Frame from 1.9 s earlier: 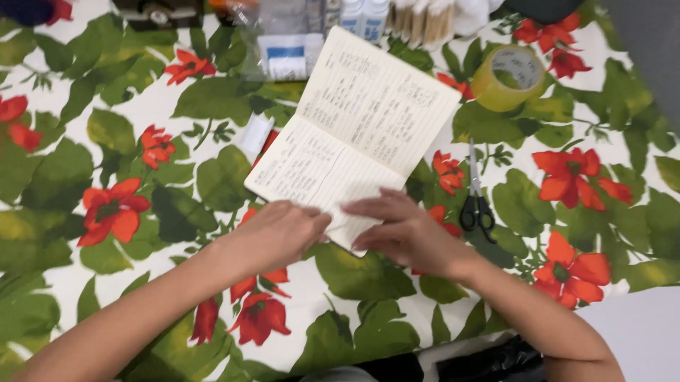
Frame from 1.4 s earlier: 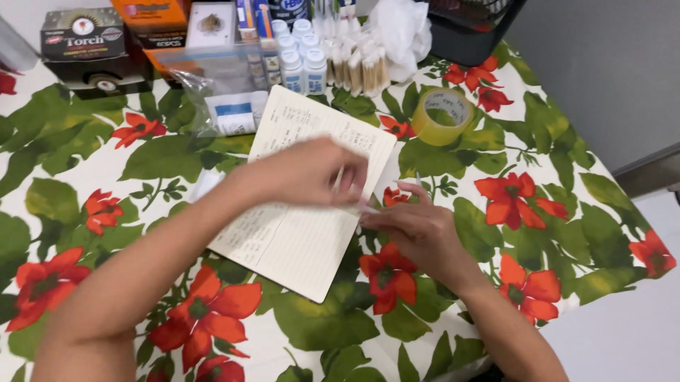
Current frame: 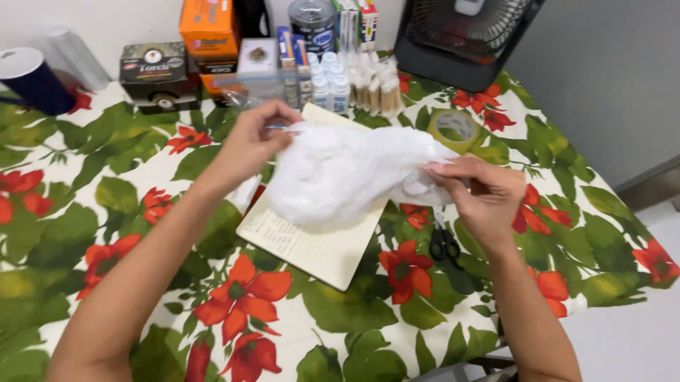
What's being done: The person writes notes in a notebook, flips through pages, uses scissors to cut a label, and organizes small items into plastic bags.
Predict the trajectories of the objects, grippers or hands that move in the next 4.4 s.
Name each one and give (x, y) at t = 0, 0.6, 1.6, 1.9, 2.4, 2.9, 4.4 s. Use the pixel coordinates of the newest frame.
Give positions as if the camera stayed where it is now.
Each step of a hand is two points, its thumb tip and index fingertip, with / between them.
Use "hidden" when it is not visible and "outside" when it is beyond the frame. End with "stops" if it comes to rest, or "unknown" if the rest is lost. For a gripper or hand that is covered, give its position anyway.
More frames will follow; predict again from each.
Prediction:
white plastic bag: (351, 172) (287, 234) (284, 289) (279, 284) (291, 263) (299, 240) (435, 77)
left hand: (297, 137)/(301, 118) (272, 190)/(275, 184) (288, 221)/(312, 189) (287, 199)/(314, 169) (281, 176)/(306, 150) (284, 162)/(295, 134) (244, 191)/(237, 183)
right hand: (427, 171)/(436, 172) (366, 286)/(361, 282) (340, 215)/(331, 221) (335, 230)/(332, 241) (339, 195)/(315, 183) (332, 204)/(353, 176) (435, 101)/(442, 83)

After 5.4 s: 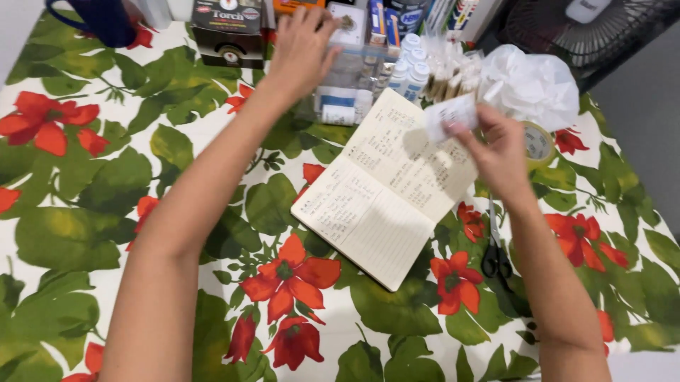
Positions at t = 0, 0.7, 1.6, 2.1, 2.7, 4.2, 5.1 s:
white handwritten paper note: (450, 117) (437, 150) (370, 182) (375, 184) (430, 133) (395, 180) (411, 177)
clear zip bag with blue seal: (345, 85) (342, 100) (344, 176) (344, 169) (375, 142) (413, 164) (424, 160)
left hand: (342, 51)/(342, 27) (327, 97)/(328, 102) (357, 184)/(343, 177) (357, 174)/(354, 177) (372, 130)/(367, 143) (440, 109)/(426, 125) (410, 130)/(407, 132)
right hand: (447, 126)/(444, 122) (443, 146)/(432, 134) (360, 168)/(360, 173) (359, 167)/(363, 173) (435, 123)/(431, 124) (475, 167)/(474, 130) (461, 157)/(467, 113)

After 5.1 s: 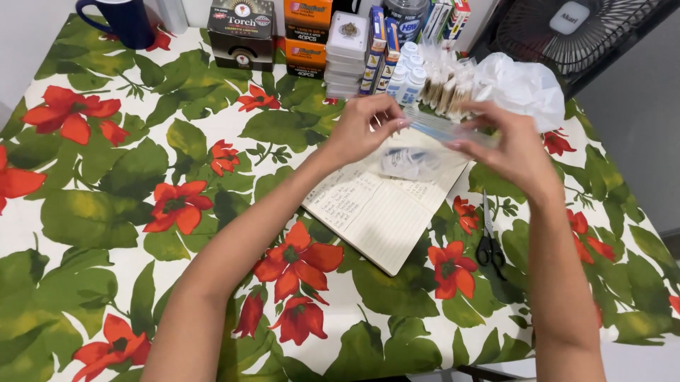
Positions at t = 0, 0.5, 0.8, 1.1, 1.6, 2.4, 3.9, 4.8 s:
open lined notebook: (391, 183) (391, 183) (391, 183) (391, 183) (391, 183) (389, 186) (376, 187) (376, 187)
white handwritten paper note: (408, 164) (410, 166) (408, 163) (400, 166) (400, 164) (407, 163) (295, 122) (295, 122)
clear zip bag with blue seal: (420, 149) (414, 155) (421, 145) (418, 145) (423, 140) (438, 136) (279, 153) (279, 153)
black pen: hidden hidden hidden hidden hidden hidden (442, 131) (498, 136)
left hand: (407, 121)/(404, 124) (406, 128)/(397, 132) (398, 114)/(395, 121) (396, 113)/(394, 116) (397, 107)/(392, 115) (418, 96)/(408, 105) (421, 190)/(422, 161) (418, 188)/(425, 165)
right hand: (453, 145)/(457, 105) (407, 138)/(415, 137) (474, 133)/(477, 128) (482, 167)/(486, 164) (370, 261)/(383, 228) (399, 235)/(407, 233) (499, 143)/(501, 139) (464, 133)/(467, 132)

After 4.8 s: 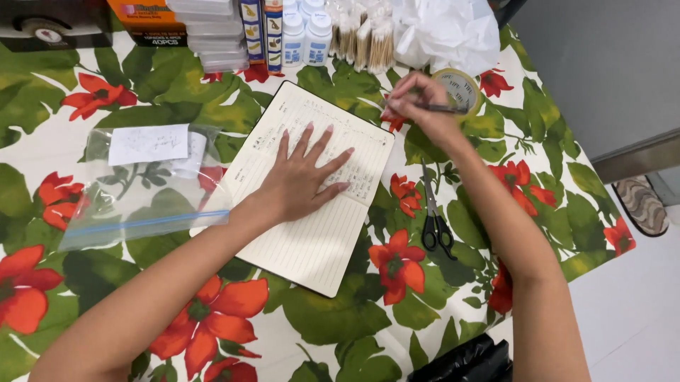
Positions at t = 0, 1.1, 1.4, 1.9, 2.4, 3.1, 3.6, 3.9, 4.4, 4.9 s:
black pen: (430, 106) (418, 99) (411, 98) (408, 99) (409, 97) (417, 95) (396, 92) (433, 137) (445, 215) (490, 172)
black-handled scissors: (433, 215) (433, 215) (433, 215) (433, 215) (433, 215) (433, 215) (433, 215) (433, 215) (434, 215) (469, 167)
right hand: (391, 102)/(395, 99) (376, 107)/(396, 126) (364, 120)/(389, 135) (362, 122)/(386, 137) (364, 121)/(388, 136) (379, 101)/(395, 123) (415, 80)/(391, 98) (417, 166)/(439, 150) (430, 249)/(451, 227) (466, 207)/(479, 189)

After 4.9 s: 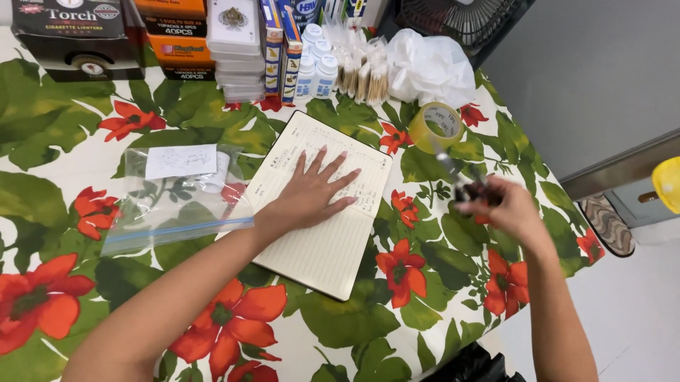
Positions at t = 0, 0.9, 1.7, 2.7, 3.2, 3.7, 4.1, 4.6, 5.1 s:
black pen: (478, 180) (478, 123) (416, 141) (422, 216) (423, 174) (386, 173) (388, 178) (444, 195) (365, 225)
black-handled scissors: (459, 180) (470, 127) (471, 137) stops
left hand: (355, 199)/(357, 175) (353, 199)/(355, 173) (357, 198)/(359, 171) (293, 167)/(272, 137) (274, 169)/(263, 131) (277, 177)/(264, 130) (279, 179)/(268, 133) (281, 179)/(275, 141) (224, 219)/(239, 203)
right hand: (459, 214)/(469, 199) (461, 129)/(479, 119) (399, 113)/(382, 122) (394, 203)/(405, 184) (382, 158)/(407, 135) (379, 170)/(384, 155) (383, 172)/(381, 159) (428, 166)/(416, 153) (332, 218)/(316, 199)

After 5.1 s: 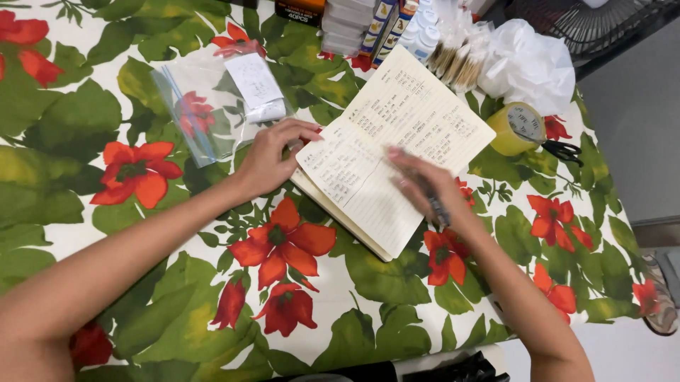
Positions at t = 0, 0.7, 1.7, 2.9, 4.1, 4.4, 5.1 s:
open lined notebook: (391, 154) (395, 150) (402, 140) stops
black pen: (430, 196) (427, 142) (443, 144) (419, 153) (417, 166) stops
left hand: (303, 152)/(321, 142) (342, 196)/(351, 166) (371, 269)/(388, 222) (373, 266)/(389, 223) (371, 260)/(384, 226) stops
right hand: (400, 181)/(390, 159) (396, 140)/(400, 116) (405, 132)/(406, 127) (360, 186)/(388, 190) (361, 186)/(392, 194) stops

